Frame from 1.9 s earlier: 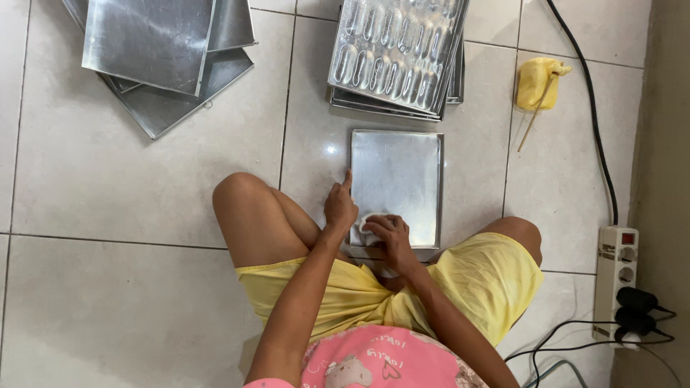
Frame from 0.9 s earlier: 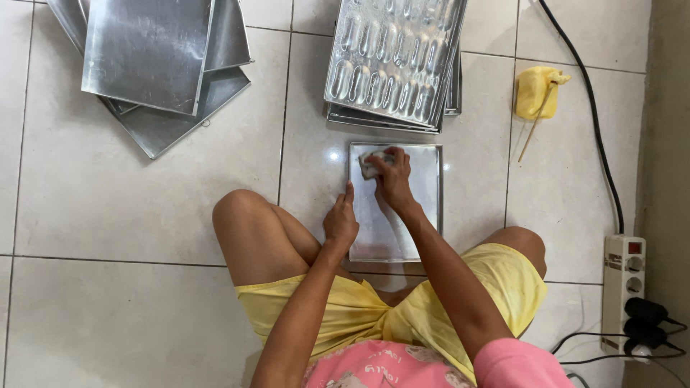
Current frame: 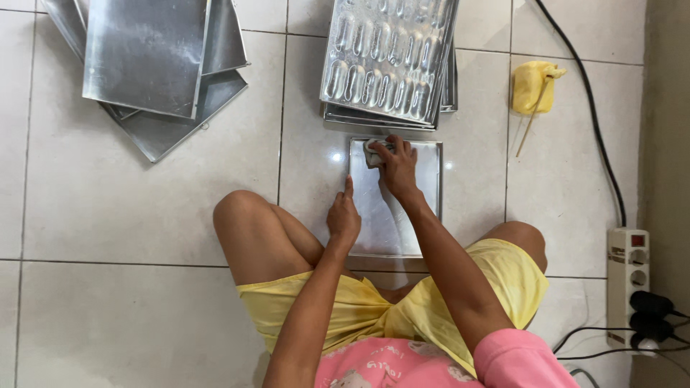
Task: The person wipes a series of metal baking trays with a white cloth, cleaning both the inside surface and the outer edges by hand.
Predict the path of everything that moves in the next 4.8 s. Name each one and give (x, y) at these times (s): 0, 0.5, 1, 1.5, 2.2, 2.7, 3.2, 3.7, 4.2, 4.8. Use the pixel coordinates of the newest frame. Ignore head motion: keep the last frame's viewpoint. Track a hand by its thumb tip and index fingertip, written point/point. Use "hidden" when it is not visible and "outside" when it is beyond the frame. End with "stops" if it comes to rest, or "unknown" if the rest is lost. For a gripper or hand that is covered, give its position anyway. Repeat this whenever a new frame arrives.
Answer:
crumpled white cloth: (375, 153) (384, 213) (380, 234) (398, 158) (407, 158) (403, 210) (397, 239) (390, 166) (369, 181) (358, 181)
left hand: (349, 209)/(347, 178) (349, 209)/(351, 178) (349, 210)/(349, 179) (349, 212)/(349, 183) (350, 213)/(348, 181) (348, 211)/(349, 181) (348, 213)/(348, 179) (351, 209)/(352, 186) (353, 210)/(354, 184) (362, 229)/(346, 194)
right hand: (381, 164)/(372, 146) (394, 226)/(384, 213) (390, 253)/(385, 236) (402, 173)/(407, 152) (417, 170)/(421, 150) (420, 224)/(415, 204) (406, 258)/(404, 237) (399, 181)/(397, 161) (374, 196)/(373, 177) (360, 191)/(361, 175)

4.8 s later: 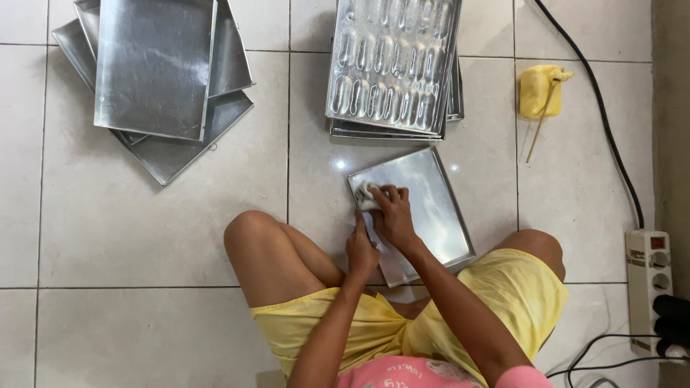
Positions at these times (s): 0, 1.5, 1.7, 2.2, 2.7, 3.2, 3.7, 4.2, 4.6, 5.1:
crumpled white cloth: (367, 196) (367, 213) (372, 171) (368, 215) (370, 235) (385, 182) (369, 197) (439, 195) (386, 227) (364, 235)
left hand: (372, 244)/(354, 209) (354, 215)/(357, 191) (354, 214)/(357, 192) (354, 223)/(356, 204) (355, 224)/(352, 198) (355, 229)/(351, 206) (351, 231)/(347, 211) stops
right hand: (369, 207)/(369, 190) (366, 229)/(369, 207) (369, 181)/(377, 164) (367, 227)/(370, 207) (366, 249)/(372, 228) (379, 190)/(386, 172) (365, 211)/(377, 189) (435, 210)/(446, 196) (383, 243)/(393, 224) (364, 250)/(373, 234)

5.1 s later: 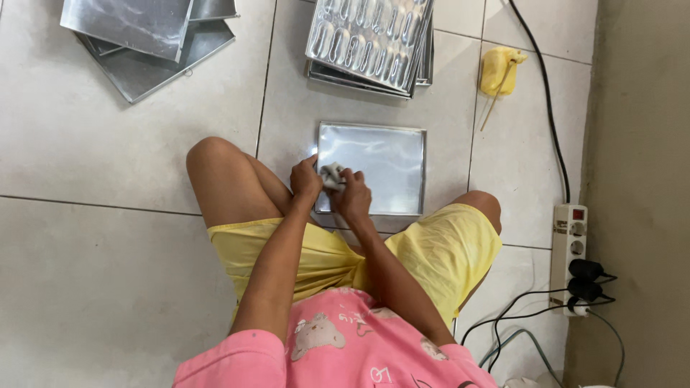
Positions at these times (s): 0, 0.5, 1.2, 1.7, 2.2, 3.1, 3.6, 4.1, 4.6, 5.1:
crumpled white cloth: (332, 177) (388, 169) (381, 158) (406, 139) (329, 137) (332, 149) (413, 141) (389, 132) (346, 164) (349, 137)
left hand: (316, 175)/(315, 155) (317, 177)/(317, 157) (315, 177)/(315, 156) (316, 180)/(315, 158) (319, 180)/(321, 160) (318, 155)/(324, 130) (322, 158)/(329, 136) (323, 173)/(322, 149) (333, 163)/(339, 155) (330, 167)/(334, 159)
right hand: (331, 192)/(340, 176) (385, 180)/(397, 168) (377, 170)/(389, 159) (400, 147)/(414, 139) (326, 147)/(334, 132) (332, 165)/(333, 146) (407, 154)/(420, 143) (385, 145)/(397, 127) (342, 180)/(351, 158) (345, 148)/(354, 134)

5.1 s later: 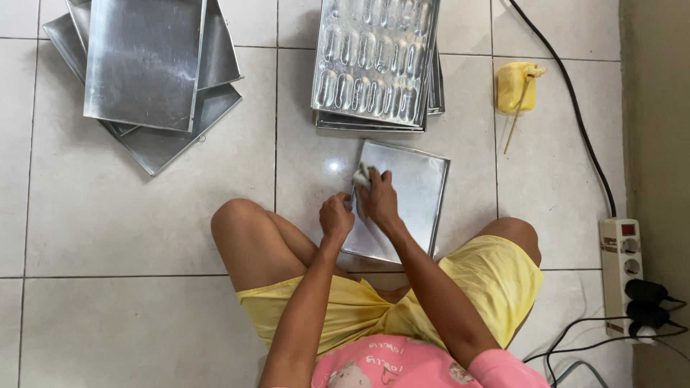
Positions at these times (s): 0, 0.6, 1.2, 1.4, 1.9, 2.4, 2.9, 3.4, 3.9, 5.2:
crumpled white cloth: (363, 177) (359, 152) (375, 156) (370, 182) (383, 153) (377, 204) (384, 218) (392, 156) (398, 189) (410, 218)
left hand: (347, 208)/(350, 200) (345, 210)/(346, 209) (348, 214)/(349, 192) (349, 214)/(348, 190) (351, 215)/(350, 190) (349, 218)/(348, 188) (348, 218)/(345, 186) (351, 220)/(346, 188) (347, 225)/(338, 187) (347, 211)/(343, 173)
right hand: (361, 188)/(368, 173) (357, 165)/(365, 148) (375, 167)/(379, 154) (370, 194)/(373, 182) (383, 162)/(389, 151) (377, 217)/(381, 205) (384, 232)/(389, 221) (389, 165)/(397, 155) (395, 199)/(402, 189) (413, 236)/(413, 212)

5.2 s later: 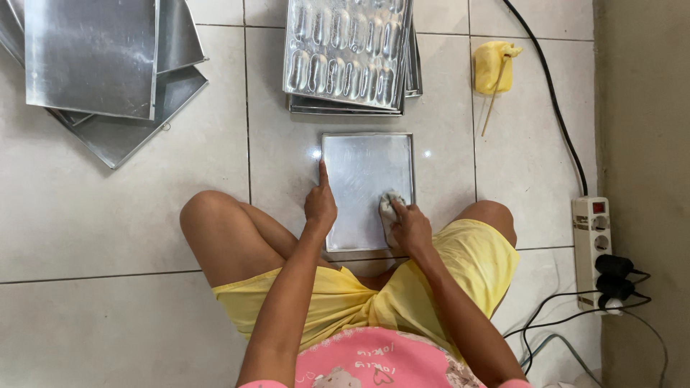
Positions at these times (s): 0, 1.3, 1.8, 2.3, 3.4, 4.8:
crumpled white cloth: (390, 207) (371, 206) (372, 147) (361, 162) (348, 212) (350, 223)
right hand: (393, 225)/(393, 201) (372, 225)/(376, 203) (375, 163)/(377, 139) (368, 177)/(363, 154) (351, 221)/(343, 219) (361, 239)/(348, 229)

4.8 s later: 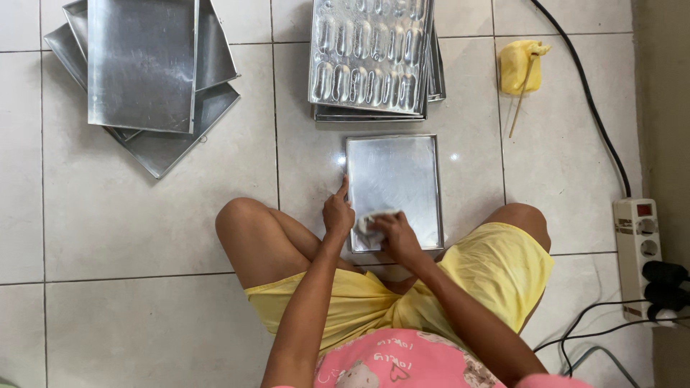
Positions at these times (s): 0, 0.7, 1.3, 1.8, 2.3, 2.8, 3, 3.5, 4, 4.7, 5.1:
crumpled white cloth: (372, 224) (377, 212) (386, 172) (404, 168) (412, 231) (401, 176) (401, 233) (392, 170) (378, 162) (362, 176) (365, 209)
right hand: (383, 240)/(370, 231) (389, 223)/(377, 215) (399, 178)/(392, 171) (416, 168)/(413, 165) (426, 242)/(417, 233) (417, 180)/(409, 173) (412, 246)/(399, 240) (406, 179)/(402, 170) (393, 170)/(386, 162) (373, 188)/(369, 179) (373, 222)/(367, 218)

